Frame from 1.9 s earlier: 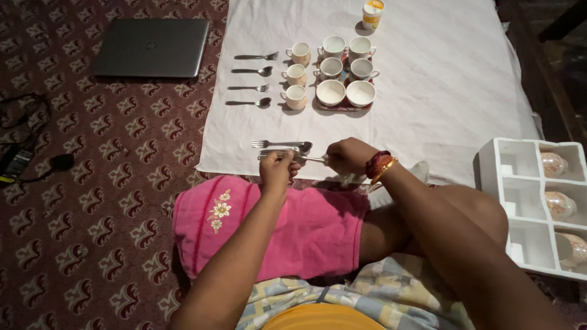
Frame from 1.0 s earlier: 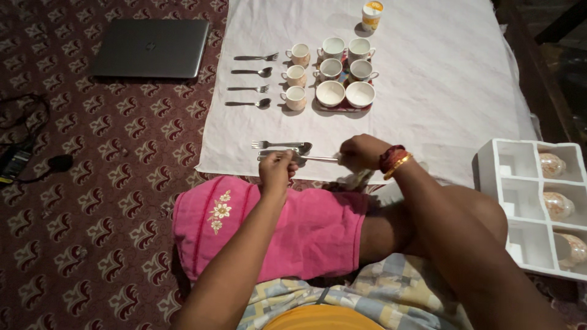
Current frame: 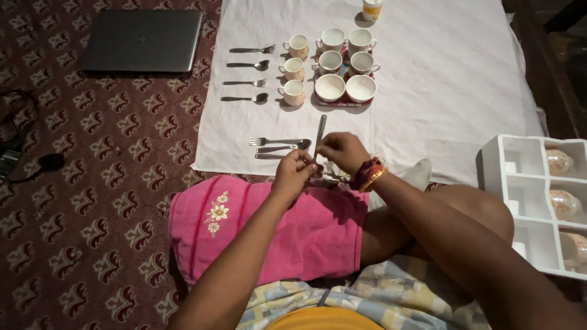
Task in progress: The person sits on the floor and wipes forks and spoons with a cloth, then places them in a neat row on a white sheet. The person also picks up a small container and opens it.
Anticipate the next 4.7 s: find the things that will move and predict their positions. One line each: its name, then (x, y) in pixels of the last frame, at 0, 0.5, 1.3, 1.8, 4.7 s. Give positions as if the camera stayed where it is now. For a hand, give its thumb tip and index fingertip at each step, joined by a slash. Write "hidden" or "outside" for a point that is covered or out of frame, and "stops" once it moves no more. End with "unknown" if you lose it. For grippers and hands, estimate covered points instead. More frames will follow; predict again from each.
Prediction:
large steel fork: (318, 141) (328, 140) (337, 131) (444, 66) (462, 41)
left hand: (315, 166)/(312, 161) (314, 165)/(315, 161) (306, 165)/(303, 150) (239, 181)/(238, 164) (212, 199)/(208, 199)
right hand: (320, 149)/(320, 150) (336, 131)/(336, 133) (333, 133)/(332, 139) (433, 68)/(431, 72) (457, 45)/(459, 40)

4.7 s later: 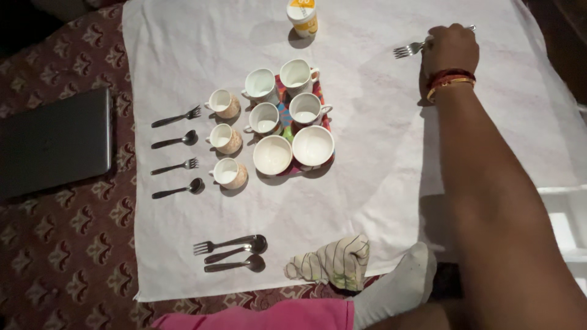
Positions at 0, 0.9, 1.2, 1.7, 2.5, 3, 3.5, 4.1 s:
large steel fork: (433, 41) (411, 104) stops
striped wiping cloth: (332, 263) (332, 263) (332, 263) (325, 245) (325, 248) (319, 235) (297, 269) (295, 270)
steel spoon: (237, 250) (237, 250) (237, 250) (237, 250) (241, 248) (258, 280) (264, 287) (266, 283)
left hand: (172, 323)/(168, 322) outside (177, 327)/(177, 318) (220, 252)/(223, 246) (224, 251)/(227, 247) (243, 273)/(245, 266) (255, 277)/(253, 269) (255, 277)/(257, 273)
right hand: (429, 43)/(431, 35) (314, 227)/(310, 212) (311, 281)/(307, 264) (334, 237)/(338, 223) (334, 240)/(334, 233) (328, 226)/(314, 222) (297, 272)/(287, 262) (281, 276)/(296, 272)

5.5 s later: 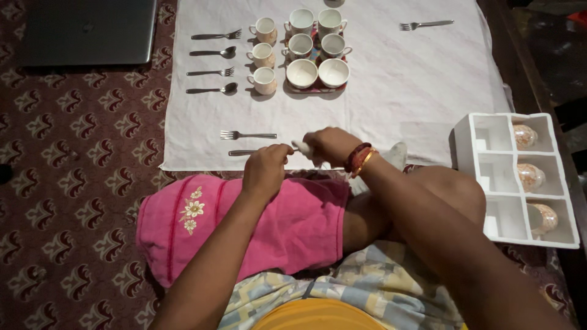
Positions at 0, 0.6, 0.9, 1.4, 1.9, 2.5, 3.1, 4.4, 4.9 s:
striped wiping cloth: (307, 151) (316, 130) (312, 123) (332, 105) (304, 136) (302, 146) (298, 143) (299, 152) (319, 139)
steel spoon: (293, 149) (297, 141) (297, 141) (286, 125) (300, 156) (302, 133) (289, 146) (288, 152) (297, 141)
left hand: (282, 158)/(290, 153) (285, 149)/(291, 150) (290, 151)/(297, 155) (283, 144)/(291, 150) (300, 168)/(307, 173) (294, 173)/(304, 169) (288, 147)/(291, 150) (289, 154)/(291, 154) (273, 142)/(278, 142)
right hand: (309, 154)/(310, 154) (320, 126)/(315, 125) (320, 122)/(312, 119) (340, 108)/(332, 102) (312, 134)/(304, 128) (309, 144)/(300, 139) (298, 149)/(299, 145) (304, 157)/(310, 153) (314, 144)/(327, 149)

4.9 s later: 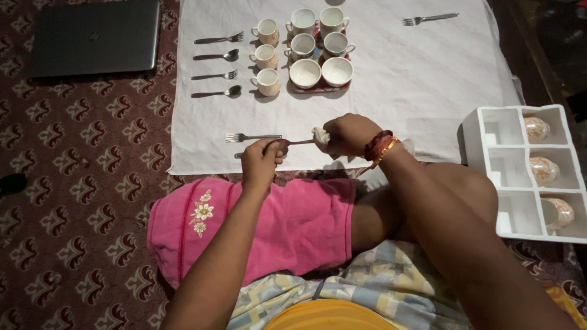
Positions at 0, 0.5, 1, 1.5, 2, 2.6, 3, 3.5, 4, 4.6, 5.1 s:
striped wiping cloth: (323, 138) (307, 149) (323, 137) (303, 152) (331, 121) (327, 116) (343, 101) (307, 143) (321, 124) (328, 120) (318, 137)
steel spoon: (301, 142) (295, 146) (300, 140) (293, 149) (307, 132) (311, 136) (313, 128) (307, 127) (310, 140) (315, 141) (296, 141)
left hand: (277, 144)/(282, 143) (289, 151)/(295, 149) (275, 142)/(279, 139) (292, 152)/(296, 149) (282, 143)/(289, 144) (302, 157)/(307, 161) (299, 153)/(304, 160) (299, 162)/(306, 162) (306, 160)/(309, 165) (310, 163)/(312, 170) (277, 141)/(280, 141)
right hand: (318, 144)/(331, 148) (310, 155)/(319, 150) (321, 140)/(336, 145) (309, 156)/(315, 151) (335, 123)/(330, 127) (328, 115)/(320, 114) (341, 104)/(332, 98) (313, 144)/(300, 138) (320, 127)/(314, 126) (329, 116)/(323, 121) (316, 137)/(332, 143)

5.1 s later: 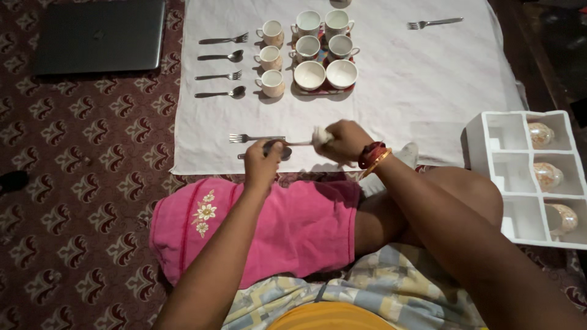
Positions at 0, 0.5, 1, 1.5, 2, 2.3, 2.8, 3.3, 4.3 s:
striped wiping cloth: (322, 139) (316, 142) (307, 156) (330, 126) (320, 136) (318, 141) (326, 131) (348, 116) (447, 48)
steel spoon: (300, 144) (300, 143) (297, 151) (302, 135) (291, 124) (315, 130) (321, 127) (361, 102) (478, 26)
left hand: (281, 143)/(283, 144) (285, 140)/(287, 141) (296, 153)/(301, 155) (275, 138)/(281, 142) (269, 136)/(275, 140) (293, 144)/(299, 153) (302, 150)/(304, 162) (306, 156)/(308, 162) (218, 187)/(215, 185)
right hand: (320, 139)/(335, 146) (311, 150)/(324, 146) (309, 164)/(318, 158) (328, 133)/(335, 135) (322, 136)/(318, 138) (317, 139)/(314, 142) (326, 130)/(319, 126) (348, 110)/(341, 109) (450, 40)/(451, 37)

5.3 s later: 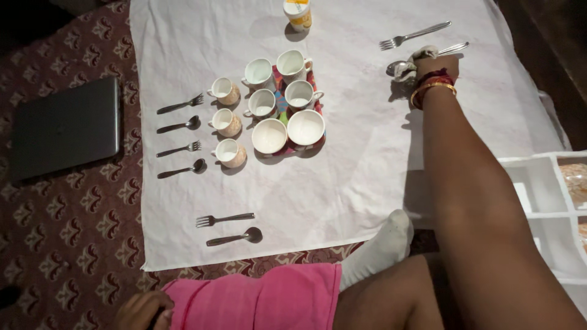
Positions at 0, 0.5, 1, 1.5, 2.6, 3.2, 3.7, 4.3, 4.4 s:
striped wiping cloth: (411, 66) (416, 69) (414, 58) (289, 240) (281, 243) (267, 257) (263, 269) (273, 252) (267, 256)
steel spoon: (427, 57) (422, 61) (400, 101) stops
small steel fork: (226, 218) (226, 218) (226, 218) (226, 218) (219, 223) (243, 259) (249, 260) (255, 247) (254, 251)
left hand: (166, 310)/(167, 305) (163, 309)/(164, 305) (156, 323)/(153, 321) (171, 307)/(167, 299) (190, 228)/(189, 227) (219, 260)/(221, 257) (244, 262)/(244, 259) (228, 249)/(229, 248) (235, 253)/(236, 253)
right hand: (418, 55)/(417, 62) (424, 59)/(426, 63) (411, 49)/(409, 48) (294, 251)/(301, 236) (277, 254)/(287, 241) (271, 264)/(270, 252) (261, 270)/(260, 264) (275, 260)/(281, 252) (264, 266)/(272, 255)

